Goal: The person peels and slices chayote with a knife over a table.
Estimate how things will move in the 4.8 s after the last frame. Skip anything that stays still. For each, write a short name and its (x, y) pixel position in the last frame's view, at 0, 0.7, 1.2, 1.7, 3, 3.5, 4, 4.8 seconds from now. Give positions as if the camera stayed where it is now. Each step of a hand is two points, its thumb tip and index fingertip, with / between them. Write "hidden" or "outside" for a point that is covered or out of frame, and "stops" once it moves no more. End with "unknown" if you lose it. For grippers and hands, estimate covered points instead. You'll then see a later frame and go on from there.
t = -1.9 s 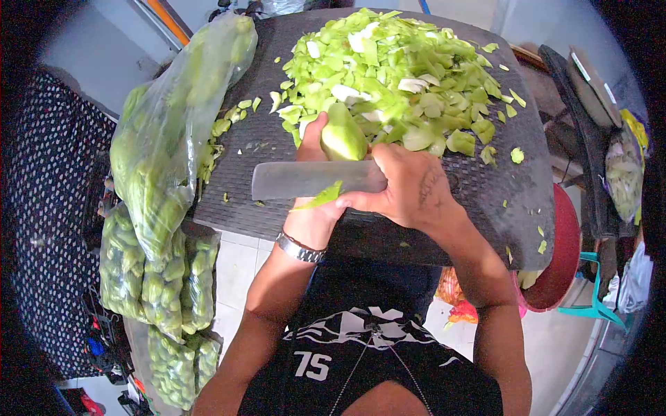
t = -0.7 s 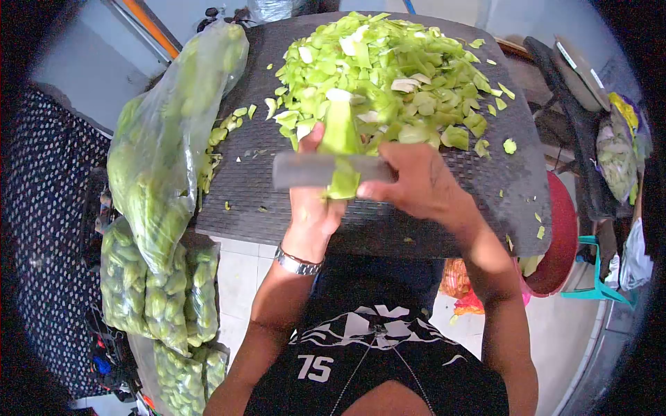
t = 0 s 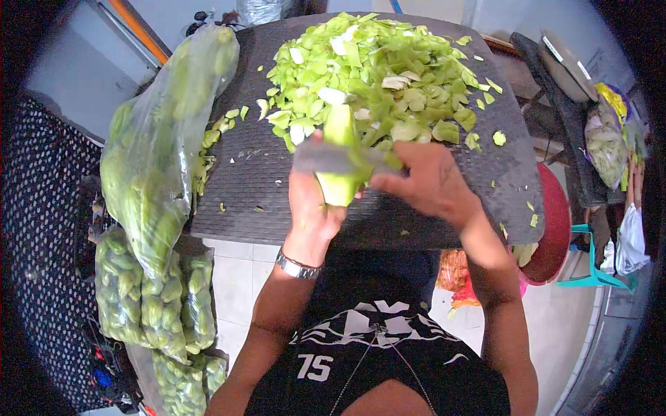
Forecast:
steel knife with black handle: (360, 160) (430, 120) (348, 200) (388, 145) (411, 133) (430, 120) (366, 180) (446, 119)
pale green chayote: (339, 156) (334, 163) (351, 159) (350, 170) (354, 165) (355, 176) (368, 168) (358, 174)
left hand: (305, 139)/(337, 134) (311, 136)/(341, 137) (330, 133)/(362, 142) (331, 141)/(356, 134) (336, 140)/(362, 142) (339, 150)/(363, 152) (345, 155)/(359, 147) (344, 149)/(369, 157)
right hand: (370, 185)/(404, 172) (432, 119)/(446, 157) (354, 225)/(376, 182) (396, 173)/(416, 178) (414, 176)/(431, 163) (432, 140)/(444, 143) (382, 197)/(414, 186) (463, 96)/(442, 135)

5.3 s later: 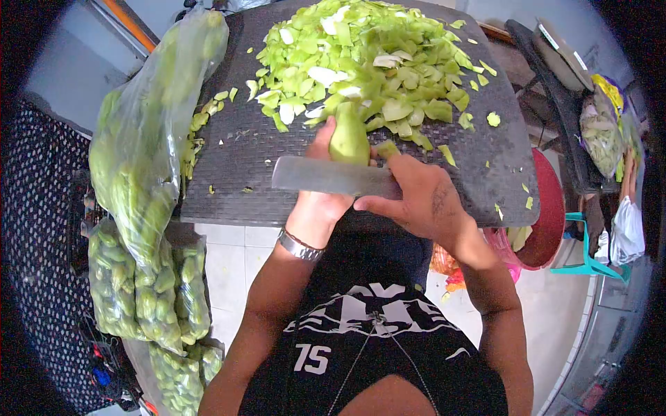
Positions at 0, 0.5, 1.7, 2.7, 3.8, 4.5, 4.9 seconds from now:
steel knife with black handle: (352, 180) (368, 155) (360, 156) (347, 200) (360, 172) (416, 130) (354, 182)
pale green chayote: (349, 140) (359, 151) (357, 153) (351, 157) (357, 157) (353, 159) (361, 152)
left hand: (327, 120)/(355, 122) (338, 122)/(366, 127) (329, 125)/(353, 130) (327, 124)/(358, 128) (332, 129)/(365, 131) (332, 127)/(365, 129) (337, 129)/(371, 131)
right hand: (361, 202)/(391, 171) (378, 174)/(411, 163) (375, 179)/(403, 170) (359, 223)/(396, 192) (379, 201)/(408, 187) (415, 137)/(424, 165) (367, 204)/(400, 182)

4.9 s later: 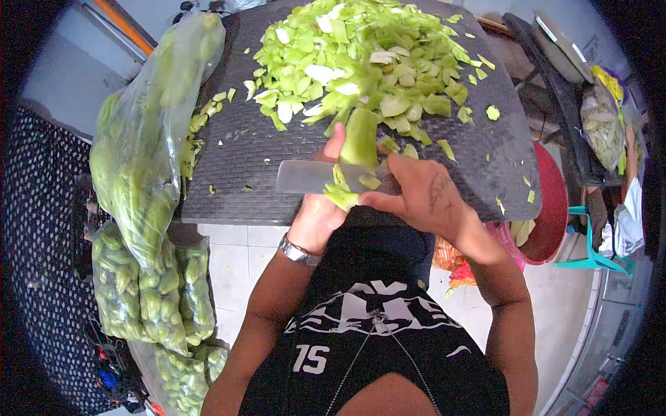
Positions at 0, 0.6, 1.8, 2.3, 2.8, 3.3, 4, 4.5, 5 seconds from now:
steel knife with black handle: (352, 179) (436, 116) (404, 120) (380, 138) (353, 184) (402, 144) (359, 179) (368, 169) (360, 197)
pale green chayote: (358, 149) (350, 166) (352, 153) (357, 167) (359, 153) (353, 165) (356, 155) (355, 159) (360, 163)
right hand: (366, 200)/(398, 177) (433, 112)/(435, 148) (410, 150)/(409, 145) (392, 162)/(413, 161) (366, 209)/(398, 189) (415, 159)/(441, 150) (375, 200)/(409, 188) (387, 198)/(417, 190) (373, 220)/(401, 198)

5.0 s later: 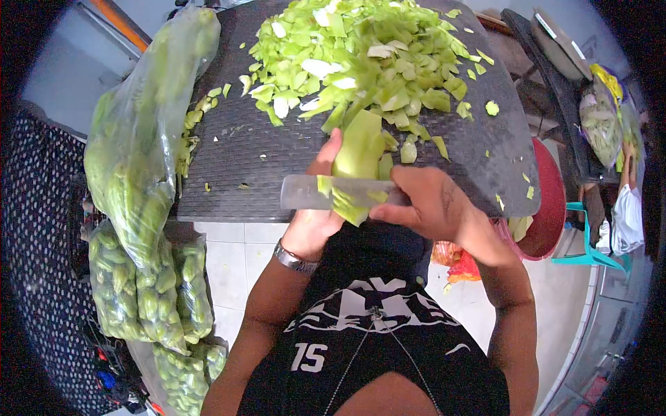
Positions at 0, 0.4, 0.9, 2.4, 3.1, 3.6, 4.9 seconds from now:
steel knife with black handle: (359, 193) (434, 132) (391, 128) (360, 189) (366, 174) (510, 150) (345, 168)
pale green chayote: (359, 158) (354, 170) (355, 172) (378, 142) (419, 118) (446, 125) (346, 137)
left hand: (331, 132)/(371, 131) (330, 139)/(367, 140) (328, 140)/(363, 139) (340, 136)/(373, 126) (348, 119)/(365, 124) (453, 145)/(439, 113) (322, 123)/(351, 119)
right hand: (373, 217)/(401, 195) (433, 135)/(432, 146) (400, 151)/(430, 159) (374, 214)/(397, 178) (382, 185)/(390, 161) (514, 144)/(508, 177) (360, 196)/(394, 168)

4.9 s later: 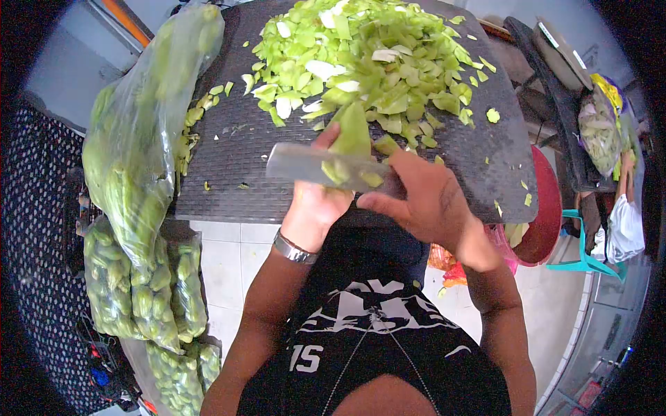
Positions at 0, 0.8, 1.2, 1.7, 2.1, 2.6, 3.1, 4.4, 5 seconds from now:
steel knife with black handle: (349, 172) (349, 177) (353, 191) (382, 148) (477, 116) (408, 83) (348, 133) (345, 151) (360, 165)
pale green chayote: (350, 140) (356, 143) (362, 153) (359, 170) (340, 147) (333, 103) (328, 129) (333, 146) (351, 164)
left hand: (326, 126)/(355, 123) (337, 145)/(344, 124) (348, 142)/(365, 127) (333, 148)/(357, 148) (329, 128)/(346, 131) (314, 58)/(330, 71) (301, 96)/(328, 96) (285, 113)/(319, 110) (370, 121)/(370, 93)
right hand: (363, 200)/(397, 173) (365, 200)/(398, 177) (368, 216)/(399, 191) (394, 172)/(425, 161) (472, 80)/(467, 120) (413, 80)/(386, 121) (359, 175)/(371, 169) (364, 193)/(368, 177) (382, 201)/(382, 184)

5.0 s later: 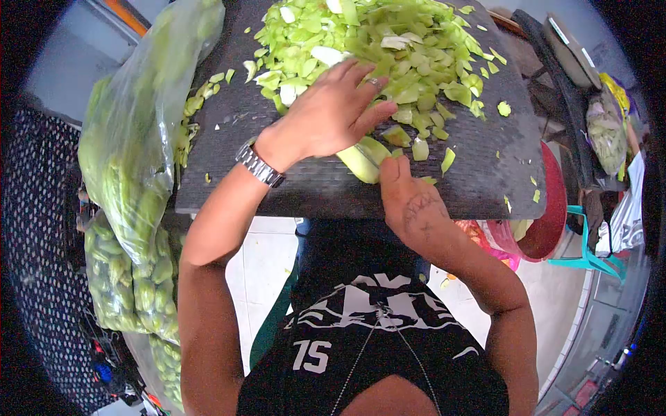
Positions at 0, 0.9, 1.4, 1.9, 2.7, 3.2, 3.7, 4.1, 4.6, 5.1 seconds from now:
steel knife with black handle: (369, 156) (376, 161) (393, 154) (445, 112) (383, 177) (397, 199) (396, 193) (400, 199) (393, 200) (393, 202)
pale green chayote: (362, 156) (361, 152) (345, 176) (357, 150) (343, 129) (324, 116) (341, 126) (352, 133) (348, 126) (350, 128)
left hand: (382, 111)/(382, 81) (369, 120)/(374, 94) (357, 157)/(313, 112) (372, 171)/(341, 121) (308, 97)/(352, 87) (281, 86)/(320, 75) (305, 90)/(344, 83) (320, 88)/(354, 87) (318, 93)/(347, 83) (319, 95)/(344, 84)
right hand: (393, 194)/(393, 177) (396, 188)/(403, 180) (401, 164)/(408, 169) (448, 129)/(434, 121) (398, 212)/(398, 174) (408, 227)/(410, 174) (408, 219)/(410, 168) (406, 228)/(410, 177) (399, 227)/(400, 175) (401, 226)/(397, 180)

